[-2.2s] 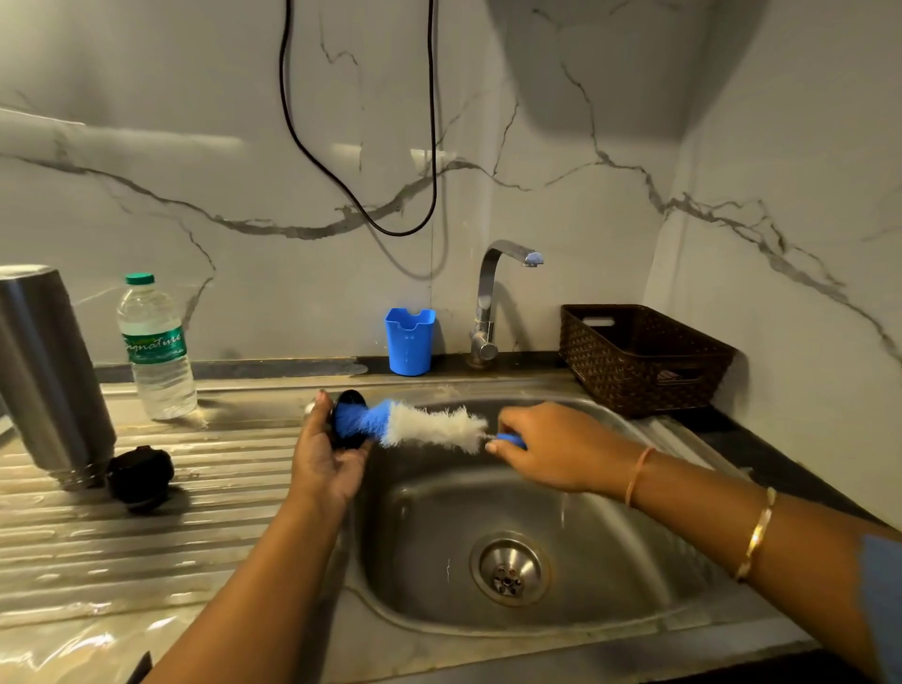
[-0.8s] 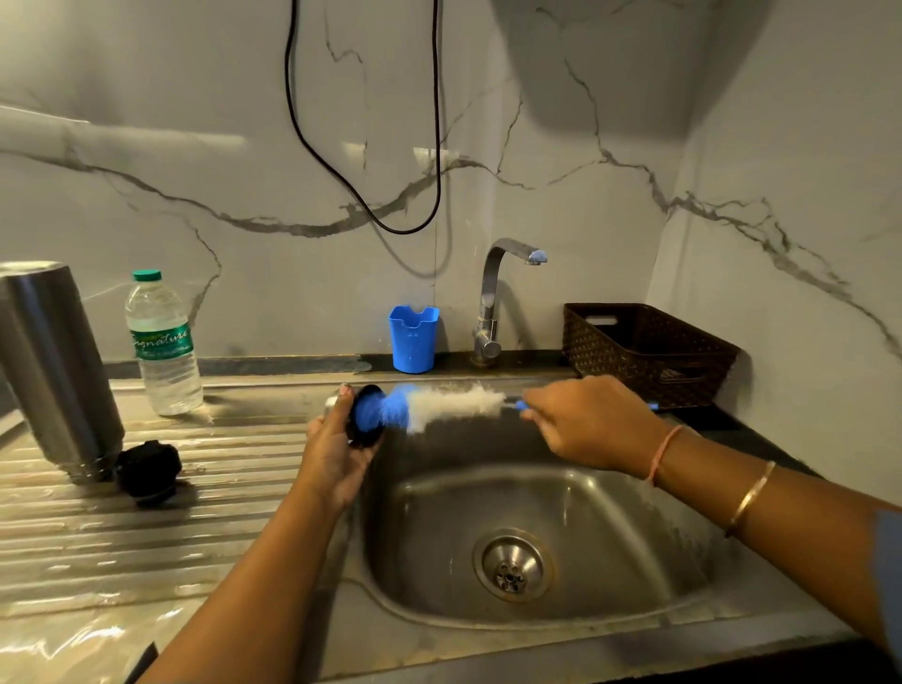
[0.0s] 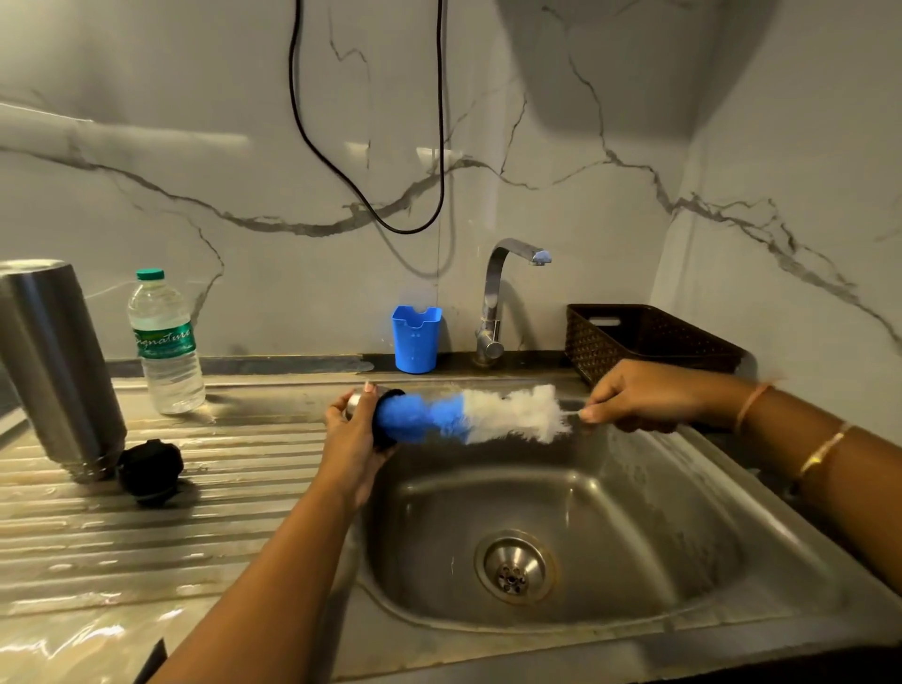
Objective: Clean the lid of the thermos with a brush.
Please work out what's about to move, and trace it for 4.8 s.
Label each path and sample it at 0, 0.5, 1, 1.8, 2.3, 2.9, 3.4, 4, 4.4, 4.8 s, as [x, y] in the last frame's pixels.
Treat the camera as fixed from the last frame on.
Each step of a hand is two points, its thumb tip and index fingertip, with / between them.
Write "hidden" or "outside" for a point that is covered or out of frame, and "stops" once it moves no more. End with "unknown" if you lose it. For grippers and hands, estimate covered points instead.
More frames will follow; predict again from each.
blue and white bottle brush: [514, 413] [561, 384] [513, 417] [522, 420] [544, 427] [531, 425] [531, 414] [524, 409] stops
steel cup-shaped thermos lid: [376, 417] [420, 432] [423, 436] [432, 440] [414, 416] [383, 404] [400, 413] [436, 423] stops
left hand: [373, 389]/[366, 390] [412, 442]/[393, 404] [412, 432]/[409, 414] [414, 424]/[414, 407] [400, 404]/[397, 397] [389, 421]/[374, 422] [376, 432]/[379, 420] [411, 426]/[414, 420] stops
right hand: [577, 416]/[586, 438] [613, 395]/[619, 407] [576, 435]/[579, 443] [576, 432]/[594, 453] [593, 435]/[603, 461] [586, 446]/[608, 472] [583, 435]/[592, 453] [575, 430]/[591, 456] [573, 431]/[599, 463] [570, 440]/[606, 471]

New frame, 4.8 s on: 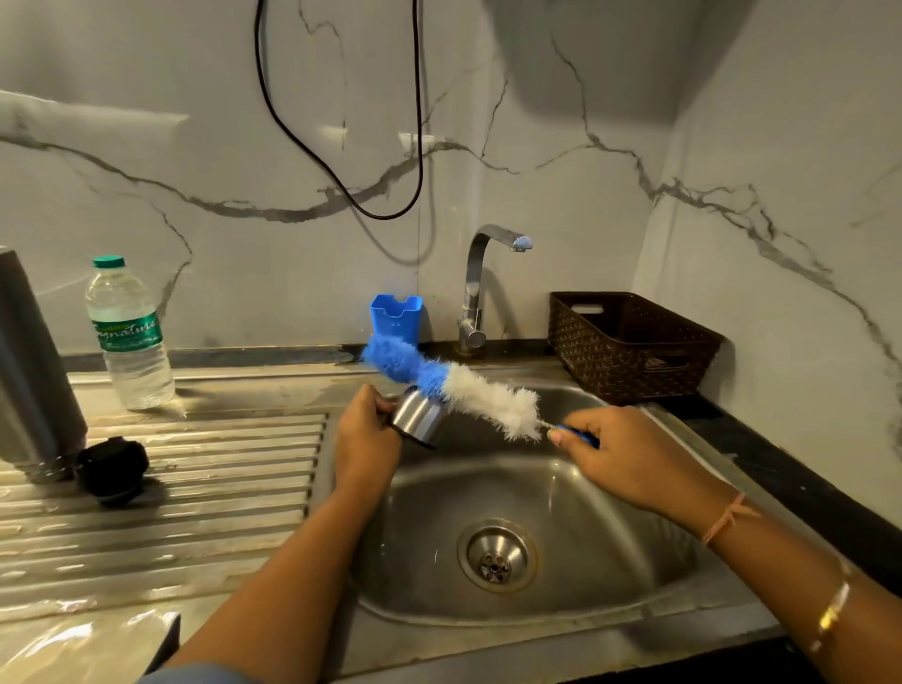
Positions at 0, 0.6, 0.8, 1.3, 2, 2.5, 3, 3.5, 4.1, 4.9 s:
blue and white bottle brush: [500, 403] [488, 413] [472, 413] [500, 359] [508, 400] [497, 413] [495, 415] [491, 424] [457, 255] [419, 250]
steel cup-shaped thermos lid: [419, 416] [392, 416] [414, 428] [413, 410] [368, 387] [264, 415] [253, 418] [243, 433] stops
left hand: [394, 418]/[391, 415] [391, 427]/[364, 402] [418, 432]/[397, 395] [437, 410]/[413, 382] [398, 394]/[351, 353] [278, 425]/[244, 397] [278, 430]/[237, 394] [370, 405]/[367, 378] [388, 420]/[390, 406] [390, 406]/[397, 400]
right hand: [550, 430]/[585, 461] [536, 438]/[553, 465] [516, 435]/[538, 466] [534, 391]/[552, 425] [540, 428]/[553, 453] [527, 438]/[542, 461] [525, 440]/[540, 466] [529, 438]/[547, 465] [495, 248]/[510, 255] [430, 198]/[435, 186]

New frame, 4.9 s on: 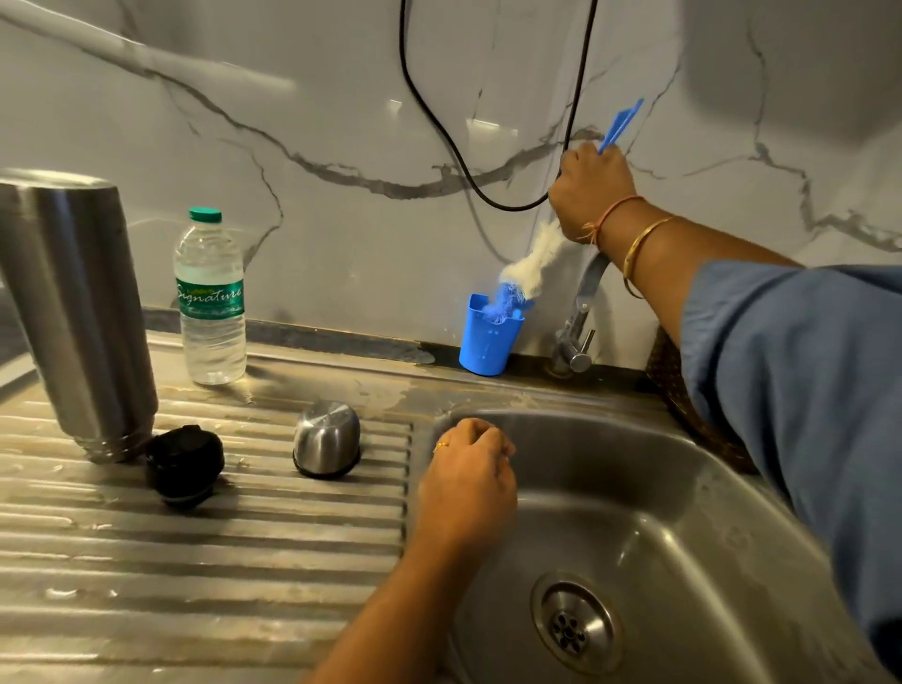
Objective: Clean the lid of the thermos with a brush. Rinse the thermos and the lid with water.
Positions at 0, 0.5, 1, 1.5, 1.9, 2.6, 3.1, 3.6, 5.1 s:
stainless steel thermos: [75, 315] [75, 315] [75, 315] [75, 315] [75, 315] [100, 321] [96, 372] [449, 472] [643, 461]
chrome tap handle: [575, 357] [575, 357] [575, 357] [575, 357] [575, 357] [575, 357] [575, 357] [575, 357] [588, 331]
left hand: [506, 439]/[511, 431] [507, 442]/[512, 433] [508, 440]/[508, 419] [501, 504]/[512, 465] [278, 462]/[321, 440] [134, 368]/[60, 316] [121, 463]/[2, 361] [436, 525]/[452, 424] [588, 335]/[588, 339]
right hand: [576, 193]/[579, 180] [554, 243]/[549, 199] [545, 288]/[541, 246] [510, 434]/[508, 429] [519, 471]/[512, 472] [508, 480]/[497, 480] [516, 482]/[502, 484] [678, 452]/[633, 469] [628, 470]/[652, 456]

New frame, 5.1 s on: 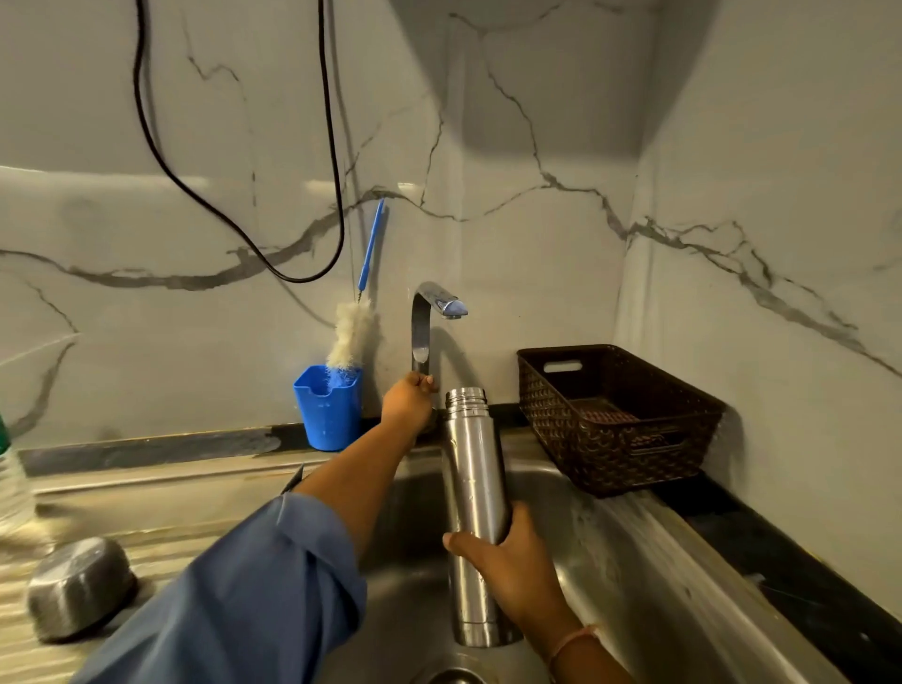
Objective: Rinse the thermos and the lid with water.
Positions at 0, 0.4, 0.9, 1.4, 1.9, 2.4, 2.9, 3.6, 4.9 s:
stainless steel thermos: [476, 516] [476, 513] [470, 516] [448, 500] [457, 477] [464, 498] [489, 505] [501, 469] [476, 453]
chrome tap handle: [423, 382] [419, 385] [421, 403] stops
left hand: [425, 385]/[431, 388] [418, 373]/[385, 398] [498, 416]/[464, 394] [485, 477]/[437, 428] [493, 475]/[443, 426] [473, 437]/[431, 442] [452, 491]/[476, 521] [494, 405]/[452, 423] [469, 396]/[435, 394]
right hand: [444, 535]/[485, 508] [442, 534]/[483, 504] [432, 543]/[475, 494] [476, 500]/[524, 461] [485, 494]/[515, 463] [534, 474]/[527, 492] [573, 438]/[571, 441] [577, 495]/[548, 519] [531, 501]/[484, 520]

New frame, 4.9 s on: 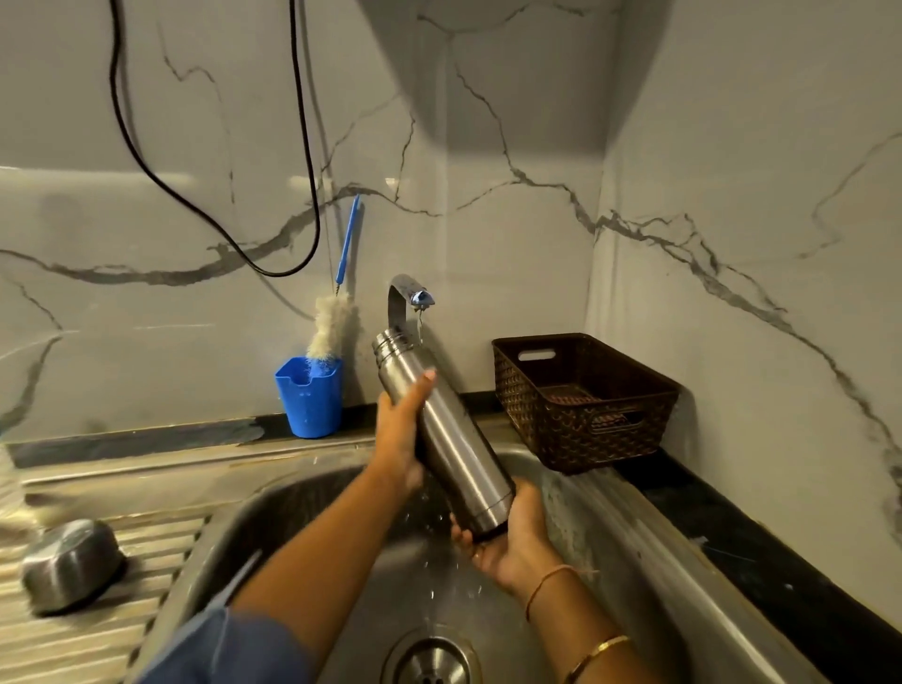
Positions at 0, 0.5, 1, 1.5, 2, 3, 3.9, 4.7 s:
stainless steel thermos: [447, 434] [434, 439] [450, 447] [472, 449] [435, 424] [492, 444] [445, 448] [430, 444]
left hand: [438, 381]/[409, 381] [443, 400]/[425, 418] [427, 348]/[411, 355] [453, 318]/[459, 343] [469, 438]/[430, 421] [471, 443]/[443, 381] [467, 375]/[436, 357] [449, 410]/[429, 413]
right hand: [497, 477]/[455, 496] [480, 477]/[452, 499] [493, 485]/[451, 519] [505, 501]/[472, 520] [466, 461]/[431, 477] [579, 455]/[580, 464] [450, 485]/[481, 468] [425, 470]/[426, 463]

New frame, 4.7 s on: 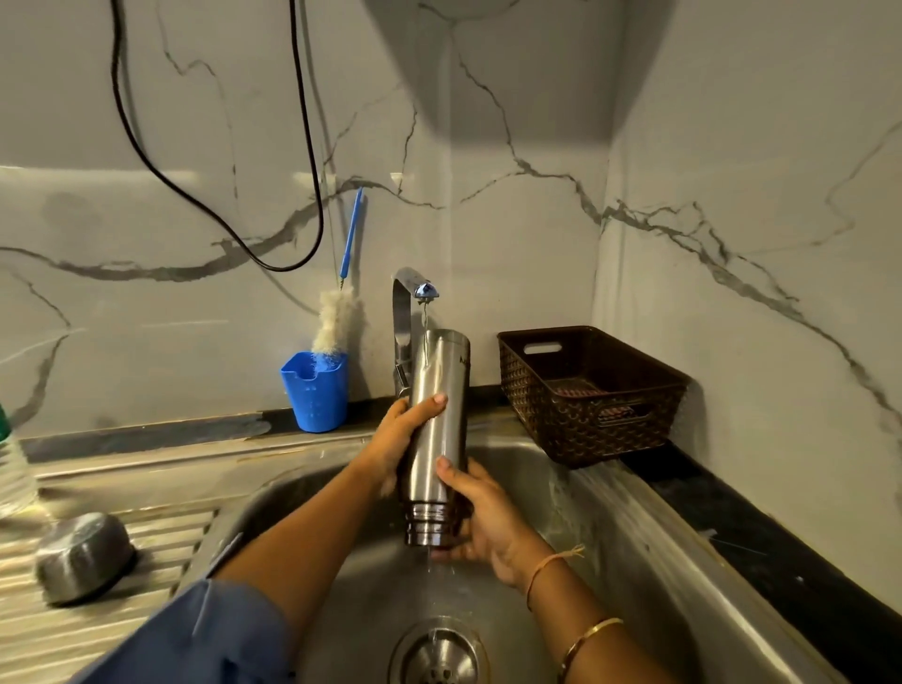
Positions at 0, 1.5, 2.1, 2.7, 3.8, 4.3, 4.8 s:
stainless steel thermos: [435, 437] [433, 471] [436, 466] [432, 471] [445, 456] [446, 454] [448, 505]
left hand: [454, 403]/[435, 407] [462, 485]/[423, 428] [468, 464]/[419, 424] [468, 479]/[418, 432] [474, 434]/[428, 421] [419, 406]/[398, 417] [409, 561]/[408, 486]
right hand: [431, 463]/[432, 456] [529, 435]/[527, 442] [539, 440]/[525, 450] [536, 435]/[524, 444] [537, 436]/[522, 451] [519, 460]/[519, 475] [528, 449]/[523, 463]

